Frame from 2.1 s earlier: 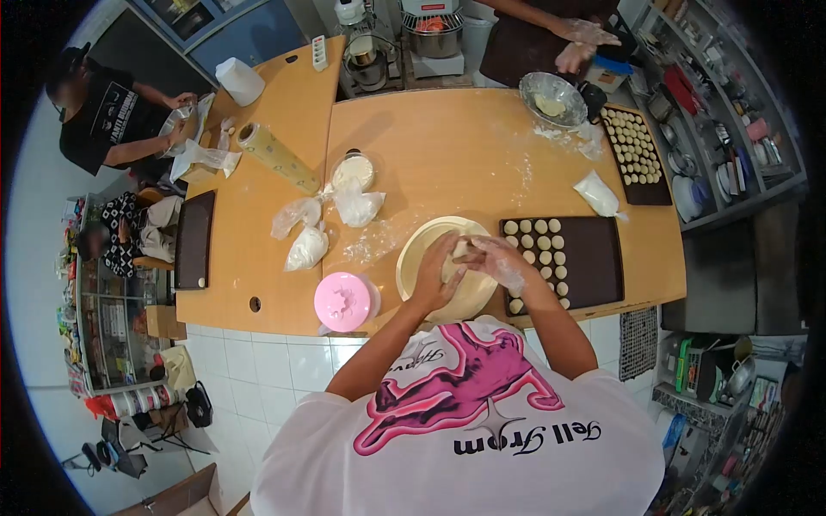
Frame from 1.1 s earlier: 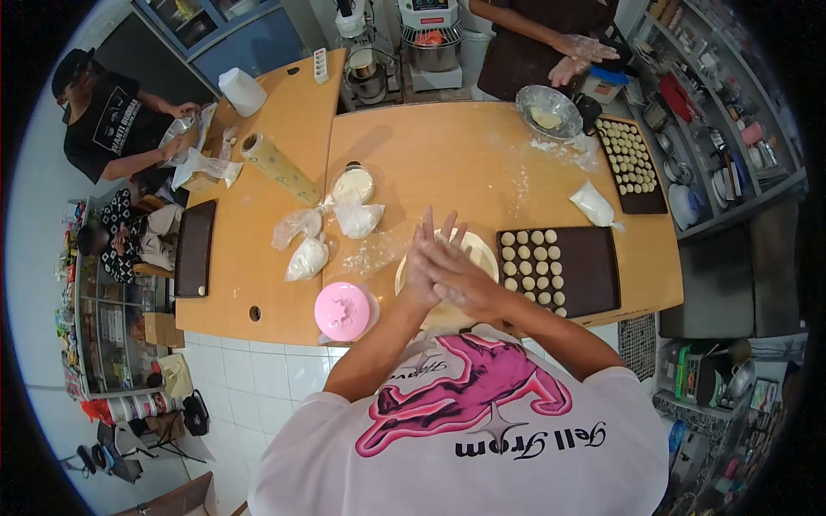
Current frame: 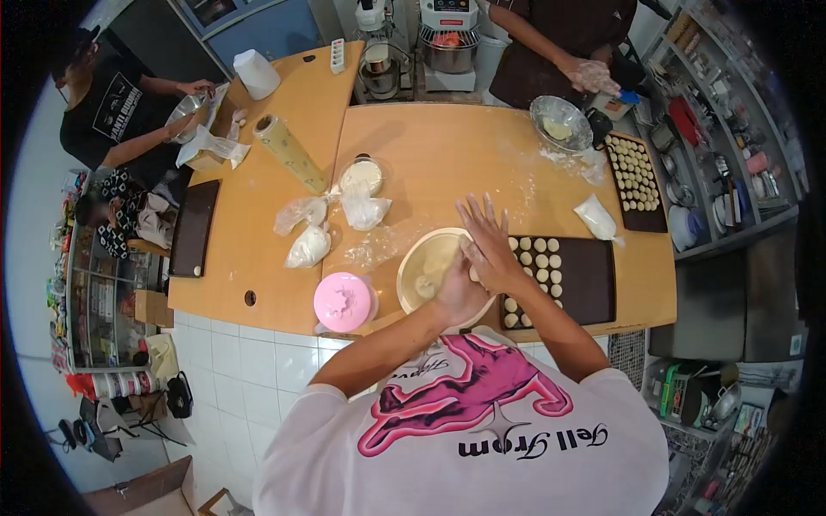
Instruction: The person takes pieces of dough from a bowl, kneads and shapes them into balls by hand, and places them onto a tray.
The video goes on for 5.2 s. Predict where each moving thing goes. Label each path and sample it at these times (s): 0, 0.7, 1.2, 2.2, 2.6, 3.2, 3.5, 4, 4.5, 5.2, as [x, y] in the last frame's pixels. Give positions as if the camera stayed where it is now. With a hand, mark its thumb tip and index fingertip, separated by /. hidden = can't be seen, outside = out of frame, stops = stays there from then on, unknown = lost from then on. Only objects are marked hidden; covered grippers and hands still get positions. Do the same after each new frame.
small dough ball: [474, 273] hidden hidden hidden hidden hidden hidden hidden [494, 266] [508, 245]
left hand: [459, 241]/[486, 232] [434, 250]/[471, 226] [443, 246]/[479, 230] [437, 233]/[473, 218] [450, 231]/[489, 227] [440, 230]/[494, 231] [469, 228]/[509, 230] [462, 232]/[503, 228] [477, 248]/[501, 251] [455, 245]/[488, 263]
right hand: [459, 249]/[452, 216] [432, 311]/[410, 284] [435, 291]/[419, 259] [441, 300]/[422, 275] [456, 274]/[440, 240] [438, 273]/[436, 230] [456, 246]/[439, 207] [462, 252]/[448, 215] [486, 230]/[482, 198] [505, 250]/[504, 238]

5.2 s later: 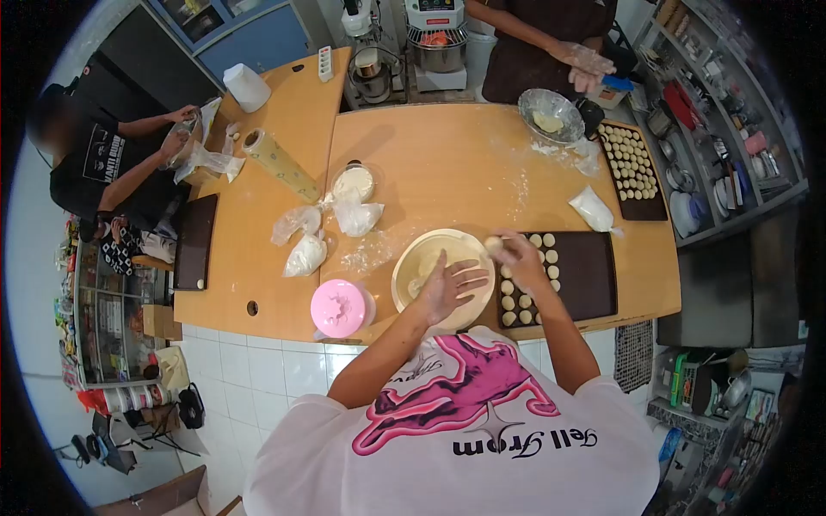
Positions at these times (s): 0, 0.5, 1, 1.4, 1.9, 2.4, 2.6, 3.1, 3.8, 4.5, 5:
small dough ball: [493, 245] [564, 242] stops
large dough lump: [418, 286] [418, 286] [418, 286] [418, 286] [439, 282] [435, 285] [436, 288] [433, 283] [422, 265] [436, 295] [440, 290]
left hand: [443, 247]/[478, 263] [390, 253]/[409, 256] [394, 263]/[407, 267] [398, 266]/[406, 269] [425, 298]/[416, 277] [425, 301]/[412, 277] [423, 300]/[417, 281] [438, 291]/[434, 274] [431, 264]/[430, 254] [443, 308]/[437, 280] [446, 296]/[436, 281]
right hand: [495, 249]/[493, 237] [562, 243]/[568, 236] [561, 241]/[566, 235] [562, 243]/[570, 235] [564, 249]/[573, 237] [508, 258]/[517, 243] [468, 276]/[479, 249] [463, 294]/[462, 262] [458, 292]/[457, 261] [457, 295]/[445, 277] [458, 296]/[448, 278]

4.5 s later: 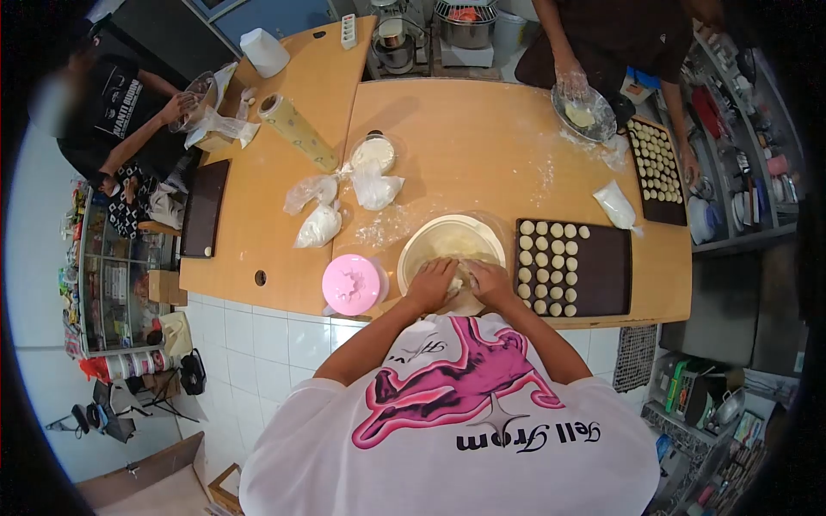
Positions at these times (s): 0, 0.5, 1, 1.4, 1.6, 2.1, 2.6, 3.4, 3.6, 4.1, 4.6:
large dough lump: [456, 280] [460, 272] [443, 276] [465, 262] [461, 249] [454, 251] [462, 273] [474, 264] [474, 273] [465, 254] [458, 261]
left hand: [459, 291]/[456, 262] [463, 278]/[453, 262] [438, 255]/[437, 254] [457, 245]/[457, 241] [468, 255]/[456, 234] [468, 234]/[463, 237] [459, 237]/[459, 253] [476, 252]/[469, 226] [477, 292]/[475, 246] [439, 225]/[465, 234] [457, 235]/[456, 250]
right hand: [475, 279]/[464, 259] [475, 280]/[467, 261] [472, 283]/[461, 268] [482, 241]/[458, 240] [476, 239]/[465, 232] [460, 261]/[458, 240] [450, 280]/[461, 254] [495, 240]/[471, 242] [479, 237]/[466, 241] [449, 259]/[459, 244] [464, 243]/[467, 241]

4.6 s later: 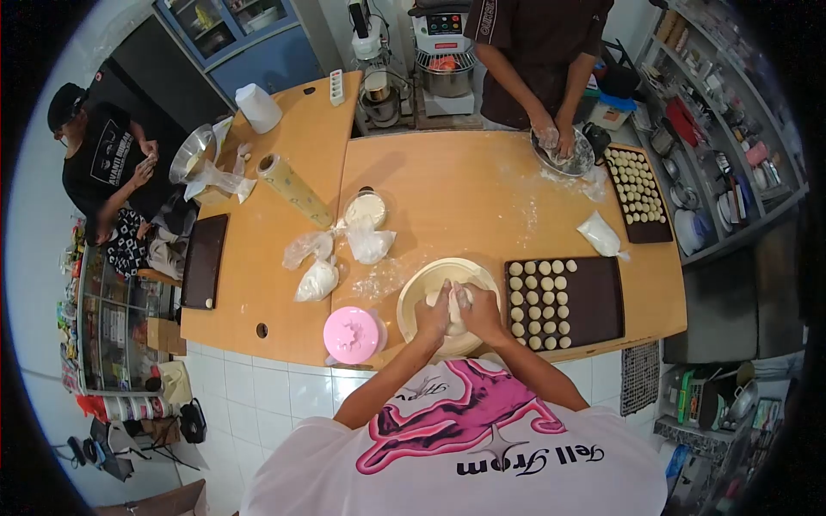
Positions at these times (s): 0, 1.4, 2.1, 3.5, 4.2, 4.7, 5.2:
large dough lump: [450, 307] [444, 303] [455, 316] [456, 310] [459, 324] [460, 315] [462, 309]
left hand: [448, 283]/[449, 297] [424, 280]/[444, 288] [450, 298]/[443, 297] [450, 298]/[442, 299] [444, 286]/[451, 299] [450, 291]/[451, 298] [457, 299]/[448, 315]
right hand: [455, 290]/[458, 287] [446, 301]/[449, 280] [454, 309]/[460, 314] [453, 324]/[458, 311] [451, 324]/[453, 310] [456, 305]/[458, 307] [461, 295]/[467, 309]

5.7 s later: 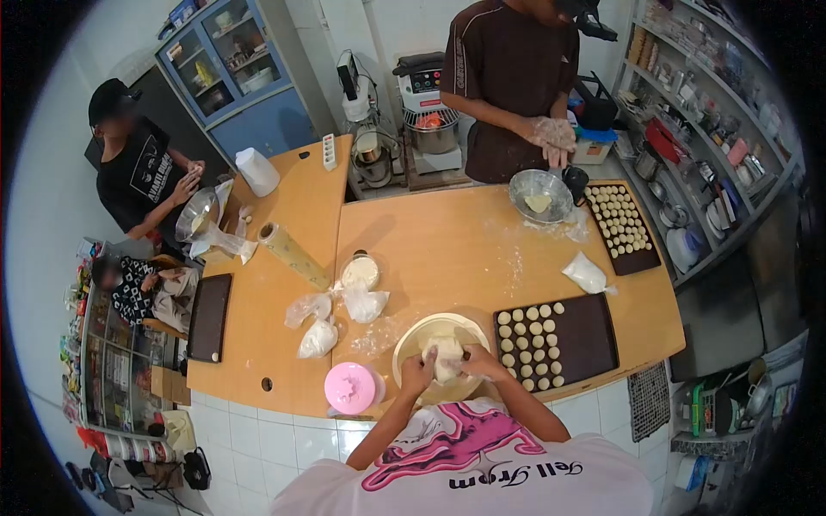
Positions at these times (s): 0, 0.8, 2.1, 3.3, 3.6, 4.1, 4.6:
left hand: [434, 350]/[431, 364] [438, 348]/[436, 346] [428, 338]/[440, 340] [434, 325]/[444, 331] [432, 322]/[448, 313] [453, 319]/[456, 334] [454, 311]/[461, 322]
right hand: [445, 360]/[450, 362] [442, 374]/[455, 376] [450, 365]/[450, 363] [454, 385]/[451, 365] [455, 367]/[449, 348] [451, 368]/[446, 342] [452, 361]/[448, 344]

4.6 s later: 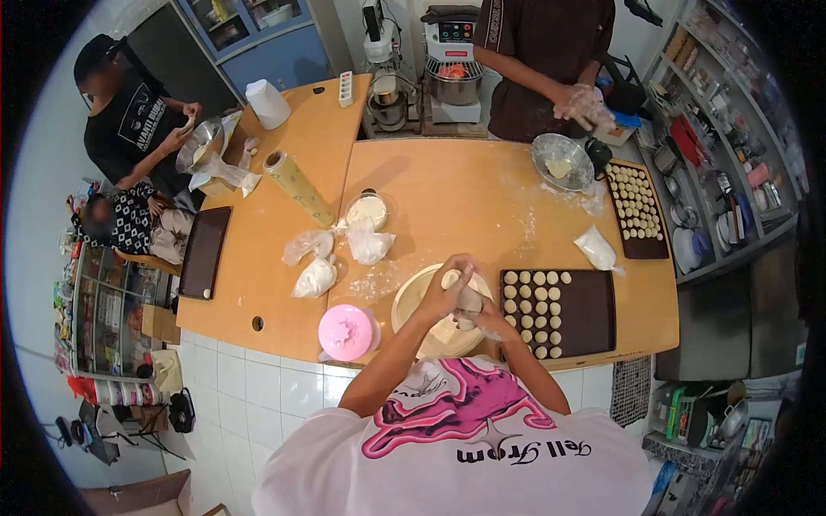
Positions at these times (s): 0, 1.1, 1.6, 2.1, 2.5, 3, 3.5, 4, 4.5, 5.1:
large dough lump: [465, 298] [460, 316] [463, 310] [459, 306] [452, 327] stops
small dough piece: hidden hidden hidden [442, 282] [433, 283] [434, 290] [449, 288] [458, 291] [465, 289] [463, 296]
left hand: [470, 262]/[474, 274] [476, 289]/[483, 291] [476, 278]/[481, 298] [468, 281]/[456, 290] [447, 280]/[446, 291] [447, 286]/[448, 289] [458, 297]/[462, 288] [450, 303]/[450, 296] stops
right hand: [456, 315]/[453, 297] [450, 333]/[450, 312] [452, 329]/[452, 311] [449, 322]/[446, 299] [460, 312]/[465, 275] [436, 307]/[434, 280] [444, 303]/[440, 284] [457, 301]/[451, 288] [456, 289]/[461, 294] [459, 290]/[460, 298]

